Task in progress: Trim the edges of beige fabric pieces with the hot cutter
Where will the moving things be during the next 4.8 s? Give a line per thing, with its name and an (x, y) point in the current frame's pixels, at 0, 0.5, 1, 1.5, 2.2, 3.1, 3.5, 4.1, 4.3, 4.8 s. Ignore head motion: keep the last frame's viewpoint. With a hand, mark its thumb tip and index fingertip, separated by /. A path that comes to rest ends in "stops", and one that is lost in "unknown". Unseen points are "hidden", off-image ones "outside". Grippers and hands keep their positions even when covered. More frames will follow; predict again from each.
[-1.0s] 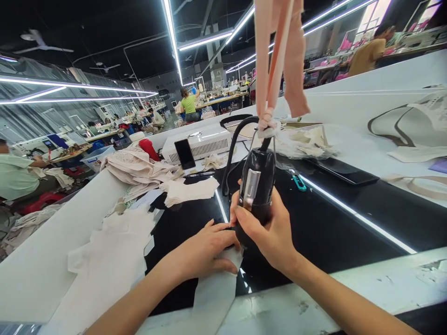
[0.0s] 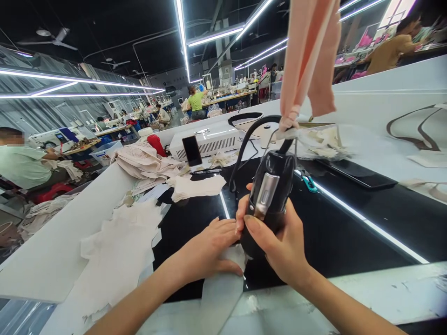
black handheld hot cutter: (268, 200) (278, 197) (294, 211) (313, 213) (280, 180) (268, 181) (277, 184) (285, 185) (286, 191) (276, 196)
beige fabric piece: (223, 288) (223, 274) (223, 278) (221, 281) stops
left hand: (242, 276)/(250, 241) (217, 264)/(231, 271) (224, 246)/(234, 246) (222, 253)/(230, 249) (224, 256)/(233, 254) (224, 255)/(232, 254) (223, 256)/(231, 257) (228, 260)/(236, 260) (234, 269)/(240, 269) (228, 273)/(241, 273)
right hand: (239, 211)/(249, 205) (241, 211)/(255, 201) (251, 226)/(258, 205) (262, 233)/(267, 204) (234, 192)/(248, 178) (227, 191)/(238, 178) (232, 198)/(243, 186) (237, 199)/(250, 181) (241, 203)/(253, 183) (235, 209)/(246, 192)

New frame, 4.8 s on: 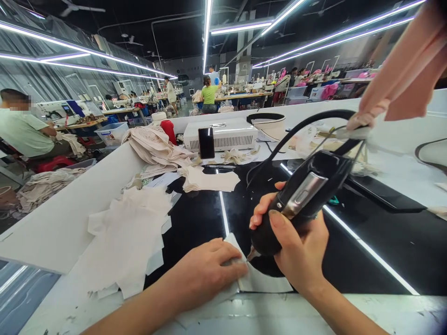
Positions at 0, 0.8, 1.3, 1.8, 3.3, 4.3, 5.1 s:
black handheld hot cutter: (302, 201) (346, 211) (345, 226) (311, 215) (322, 163) stops
beige fabric piece: (229, 277) (230, 275) (220, 271) (221, 276) (225, 262) (211, 184) (209, 184)
left hand: (234, 269)/(246, 271) (242, 273)/(251, 274) (251, 285)/(258, 281) (247, 283)/(262, 280) (236, 215)/(239, 214) (200, 172)/(196, 169) (157, 201)/(151, 202)
right hand: (266, 207)/(276, 192) (308, 221)/(314, 197) (310, 230)/(320, 206) (278, 221)/(298, 212) unknown

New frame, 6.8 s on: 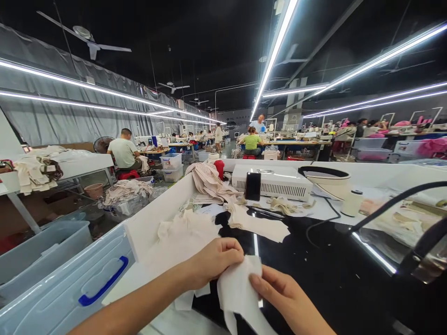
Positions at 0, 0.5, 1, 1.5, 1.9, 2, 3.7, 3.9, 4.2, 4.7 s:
black handheld hot cutter: (430, 270) (430, 270) (430, 270) (430, 270) (430, 270) (430, 270) (430, 270) (417, 245) (409, 239) (404, 248)
beige fabric piece: (239, 290) (239, 292) (241, 289) (238, 286) (246, 261) (245, 266) (266, 288) (267, 289) (268, 291) (272, 291)
left hand: (246, 260)/(236, 261) (260, 262)/(242, 273) (258, 257)/(239, 272) (254, 256)/(237, 268) (256, 243)/(247, 254) (273, 275)/(261, 272) outside/(287, 318) outside/(287, 321) outside/(288, 323) outside/(291, 320)

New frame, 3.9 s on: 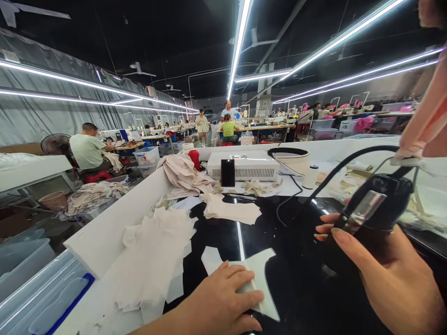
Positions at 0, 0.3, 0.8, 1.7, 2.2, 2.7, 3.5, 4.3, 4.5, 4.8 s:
black handheld hot cutter: (370, 221) (362, 220) (355, 245) (349, 262) (347, 261) (347, 261) (346, 261) (350, 260) stops
left hand: outside/(262, 298) outside/(262, 300) (262, 318)/(265, 297) (273, 316)/(268, 330) (276, 331)/(275, 322) (274, 316)/(270, 325) (272, 307)/(271, 306) (266, 316)/(278, 317) stops
right hand: (327, 223)/(334, 216) (320, 222)/(330, 214) (310, 240)/(322, 238) (298, 260)/(315, 241) (299, 259)/(316, 239) (305, 260)/(317, 240) (296, 263)/(312, 250) (307, 264)/(317, 250) (306, 262)/(316, 243) (307, 264)/(319, 245)

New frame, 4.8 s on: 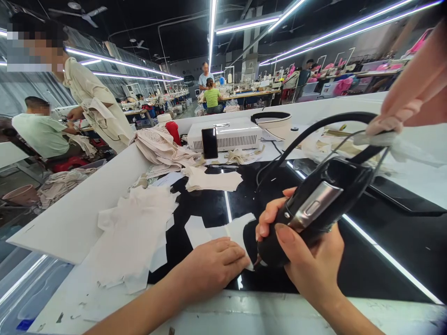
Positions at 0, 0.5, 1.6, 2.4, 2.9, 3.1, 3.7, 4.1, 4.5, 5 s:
black handheld hot cutter: (314, 212) (312, 208) (313, 221) (337, 191) (333, 189) (332, 189) (326, 190) (332, 196) (329, 202) (334, 202)
beige fabric piece: (221, 238) (221, 239) (223, 244) (224, 257) (223, 258) (223, 258) (223, 259) (223, 259) (219, 257) (217, 252)
left hand: (241, 264)/(250, 263) (243, 264)/(251, 265) (231, 262)/(249, 266) (260, 263)/(267, 250) (261, 260)/(265, 252) (261, 261)/(265, 254) (260, 260)/(263, 255) (260, 261)/(262, 255) (253, 256)/(263, 257) (222, 250)/(250, 259)
right hand: (274, 221)/(287, 201) (273, 215)/(286, 199) (265, 227)/(285, 214) (292, 190)/(311, 191) (292, 189)/(308, 187) (292, 189)/(306, 189) (292, 190)/(305, 185) (293, 197)/(308, 185) (286, 201)/(310, 198) (291, 206)/(317, 202)

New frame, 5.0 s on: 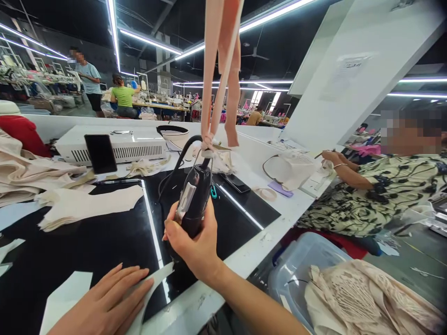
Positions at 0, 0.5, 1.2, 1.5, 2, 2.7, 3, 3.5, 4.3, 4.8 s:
black handheld hot cutter: (191, 207) (199, 203) (188, 205) (185, 206) (196, 204) (194, 213) (202, 210) (201, 214) (202, 219) (197, 217)
beige fabric piece: (105, 307) (113, 317) (121, 316) (123, 316) (121, 318) (122, 319) (121, 320) (118, 309) (118, 303) (119, 302)
left hand: (117, 297)/(152, 286) (143, 297)/(159, 286) (150, 299)/(158, 289) (151, 300)/(160, 289) (150, 301)/(159, 290) (151, 300)/(159, 290) (149, 300)/(157, 290) (126, 310)/(155, 278) (133, 306)/(151, 285) (170, 322)/(159, 288)
right hand: (159, 221)/(183, 210) (167, 212)/(185, 205) (159, 215)/(176, 197) (158, 216)/(173, 199) (170, 214)/(184, 199) (166, 224)/(182, 204) (172, 223)/(187, 202) (167, 230)/(187, 206) (162, 242)/(185, 214) (160, 235)/(183, 210)

